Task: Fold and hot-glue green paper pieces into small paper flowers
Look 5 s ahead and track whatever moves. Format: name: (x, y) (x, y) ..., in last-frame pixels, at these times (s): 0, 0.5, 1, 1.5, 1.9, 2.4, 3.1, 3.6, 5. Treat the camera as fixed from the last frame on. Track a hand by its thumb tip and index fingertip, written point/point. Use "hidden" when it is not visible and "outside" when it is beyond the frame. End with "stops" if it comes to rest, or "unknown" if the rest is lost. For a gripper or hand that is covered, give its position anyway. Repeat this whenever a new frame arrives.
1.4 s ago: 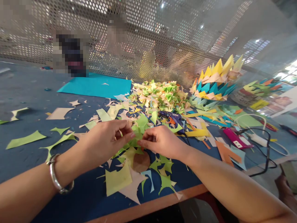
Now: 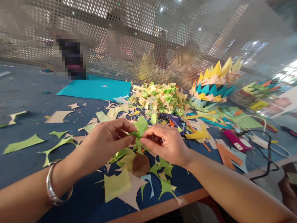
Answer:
small folded green paper flower: (137, 138) (138, 139) (139, 143) (143, 142) (142, 143) (138, 147) (138, 157) (141, 142) (140, 147)
left hand: (136, 138)/(135, 134) (135, 138)/(136, 137) (142, 149)/(137, 143) (139, 147)/(142, 141) (138, 145)/(141, 146) unknown
right hand: (140, 140)/(143, 145) (141, 139)/(142, 144) (143, 142)/(142, 145) (146, 141)/(144, 142) (146, 141)/(144, 145) (143, 148)/(141, 152) (142, 156)/(138, 155) (146, 143)/(143, 142) (143, 144)/(141, 147)

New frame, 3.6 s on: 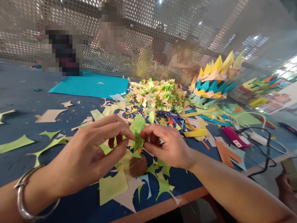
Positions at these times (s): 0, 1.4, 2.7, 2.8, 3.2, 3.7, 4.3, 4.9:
small folded green paper flower: (137, 142) (136, 147) (134, 138) (132, 135) (131, 132) (132, 134) (134, 136) (135, 140)
blue hot glue gun: (174, 118) (174, 118) (174, 118) (174, 118) (174, 117) (203, 105) (179, 114) (175, 127)
left hand: (125, 136)/(135, 144) (131, 144)/(131, 151) (127, 136)/(127, 141) (125, 132)/(126, 136) (124, 130)/(125, 133) (129, 134)/(128, 132) (134, 139)/(127, 137) (135, 142)/(130, 141)
right hand: (143, 143)/(139, 142) (140, 144)/(137, 147) (161, 128)/(164, 131) (173, 123)/(176, 126) (175, 127)/(181, 126) (202, 113)/(193, 118) (174, 137)/(180, 142) (171, 151)/(177, 153)

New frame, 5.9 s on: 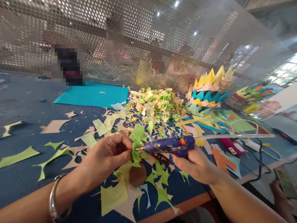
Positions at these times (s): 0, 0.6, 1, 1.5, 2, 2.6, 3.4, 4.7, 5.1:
small folded green paper flower: (135, 152) (137, 158) (119, 127) (121, 129) (122, 131) (122, 131) (123, 131) (130, 135) (130, 136)
blue hot glue gun: (172, 146) (172, 145) (176, 122) (171, 127) stops
left hand: (135, 154)/(130, 153) (135, 160)/(133, 157) (118, 131)/(113, 131) (118, 132)/(117, 131) (116, 133)/(117, 133) (117, 132)/(116, 131) (118, 132)/(119, 132) (122, 138)/(125, 141) (122, 139)/(126, 143)
right hand: (171, 158)/(180, 165) (172, 160)/(180, 164) (170, 130)/(179, 136) (162, 132)/(167, 136) (129, 148)/(129, 145) (128, 149)/(130, 146) (133, 143)/(129, 141) (135, 139)/(134, 132) (135, 142)/(132, 135)

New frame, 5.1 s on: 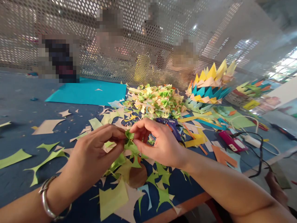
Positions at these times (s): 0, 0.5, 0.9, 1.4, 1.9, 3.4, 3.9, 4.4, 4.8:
left hand: (121, 140)/(125, 144) (120, 142)/(125, 146) (124, 137)/(122, 135) (128, 142)/(127, 141) (127, 142)/(128, 143) unknown
right hand: (134, 142)/(131, 135) (134, 143)/(130, 137) (137, 132)/(139, 128) (133, 139)/(131, 138) (134, 140)/(133, 141) (168, 126)/(165, 129) (180, 127)/(176, 129) (172, 132)/(178, 133) (178, 130)/(179, 129)

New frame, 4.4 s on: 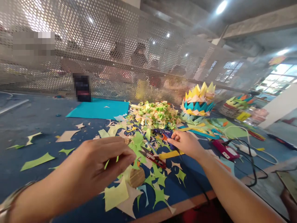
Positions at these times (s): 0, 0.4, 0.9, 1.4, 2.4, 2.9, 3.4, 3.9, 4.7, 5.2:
blue hot glue gun: (166, 134) (169, 135) (176, 141) stops
round wooden disc: (136, 177) (138, 176) (130, 164) (123, 149) (121, 143) (123, 142) (125, 140) (125, 140) hidden hidden
dark red thread snips: (155, 159) (155, 159) (155, 159) (152, 155) (158, 142) (144, 148) (151, 143) (153, 142) (154, 143) (150, 145)
thin metal craft tool: hidden hidden hidden hidden hidden hidden hidden (125, 138) (118, 112) (99, 99)
small beige paper offcut: hidden hidden hidden hidden hidden hidden hidden hidden (119, 124) (100, 109)
left hand: (123, 166)/(122, 174) (137, 182)/(134, 176) (135, 164)/(136, 167) (126, 144)/(123, 147) (128, 139)/(127, 141) (132, 132)/(132, 139) (116, 127)/(110, 132) (124, 146)/(124, 141) (119, 120)/(116, 121) (103, 103)/(101, 101)
right hand: (168, 140)/(173, 142) (174, 138)/(175, 138) (167, 147)/(169, 149) (154, 158)/(156, 160) (154, 146)/(159, 148) (141, 155)/(145, 156) (144, 146)/(150, 149) (147, 145)/(152, 149) (147, 146)/(153, 150) (145, 148)/(148, 149)

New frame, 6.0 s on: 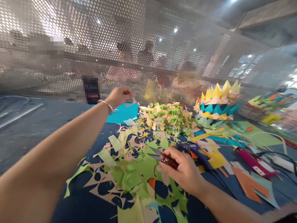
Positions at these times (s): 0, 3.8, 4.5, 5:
thin metal craft tool: (129, 94) (109, 115) stops
branching green paper offcut: hidden (127, 172) (95, 175) (95, 175)
loose green and beige paper scraps: (130, 172) (140, 172) (139, 176) (139, 176)
left hand: (135, 96)/(132, 98) (136, 152)/(129, 137) (45, 183)/(55, 171) (51, 177)/(50, 180)
right hand: (161, 165)/(164, 165) (158, 161)/(167, 165) (157, 161)/(165, 164) (158, 164)/(166, 166)

